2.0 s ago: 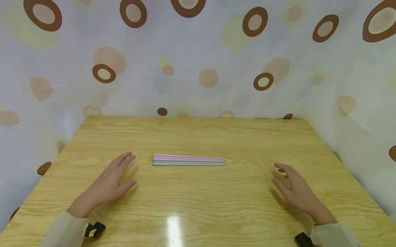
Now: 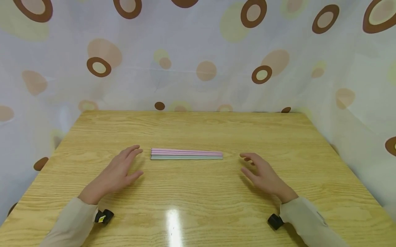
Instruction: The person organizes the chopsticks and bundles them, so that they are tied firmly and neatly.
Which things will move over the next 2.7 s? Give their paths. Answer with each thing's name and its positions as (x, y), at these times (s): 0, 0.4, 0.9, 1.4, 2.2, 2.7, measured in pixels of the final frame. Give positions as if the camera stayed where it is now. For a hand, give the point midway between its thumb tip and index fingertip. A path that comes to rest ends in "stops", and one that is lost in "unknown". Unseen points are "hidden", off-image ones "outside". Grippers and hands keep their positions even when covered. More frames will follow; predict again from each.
left hand: (150, 159) (153, 158) (155, 159) (159, 158) (167, 151) (169, 152)
right hand: (244, 160) (238, 157) (232, 155) (227, 153) (219, 152) (216, 153)

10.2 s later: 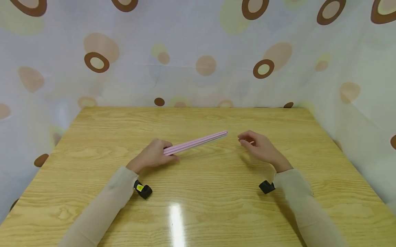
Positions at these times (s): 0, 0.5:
right hand: (242, 140) (259, 154)

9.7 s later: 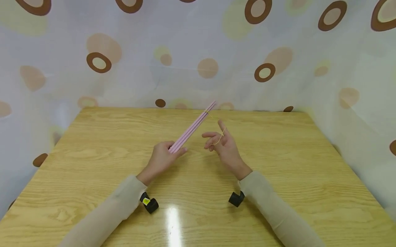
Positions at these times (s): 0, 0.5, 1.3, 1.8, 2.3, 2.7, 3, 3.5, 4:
bunch of pink and green chopsticks: (191, 130) (197, 139) (191, 138) (189, 140) (193, 144) (193, 150) (192, 149) (196, 148) (196, 149)
yellow rubber band: (217, 137) (230, 135) (219, 138) (211, 138) (214, 143) (211, 149) (210, 148) (211, 146) (208, 149)
left hand: (188, 150) (187, 154) (171, 145) (170, 146) (174, 149) (176, 153) (175, 151) (180, 154) (181, 156)
right hand: (221, 126) (232, 124) (221, 135) (220, 138) (217, 143) (210, 151) (215, 148) (216, 147) (209, 149)

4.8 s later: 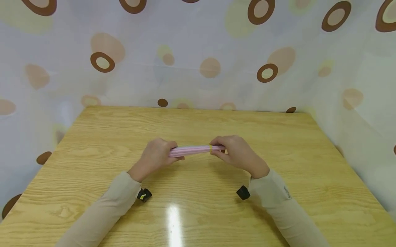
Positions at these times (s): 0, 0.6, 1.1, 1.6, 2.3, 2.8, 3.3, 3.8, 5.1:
yellow rubber band: (211, 149) (208, 152) (205, 149) (207, 149) (205, 152) (205, 153) (205, 154) (205, 155) (200, 154)
right hand: (214, 149) (207, 153) (210, 150) (211, 149) (207, 152) (209, 153) (202, 155) (209, 156) (206, 153)

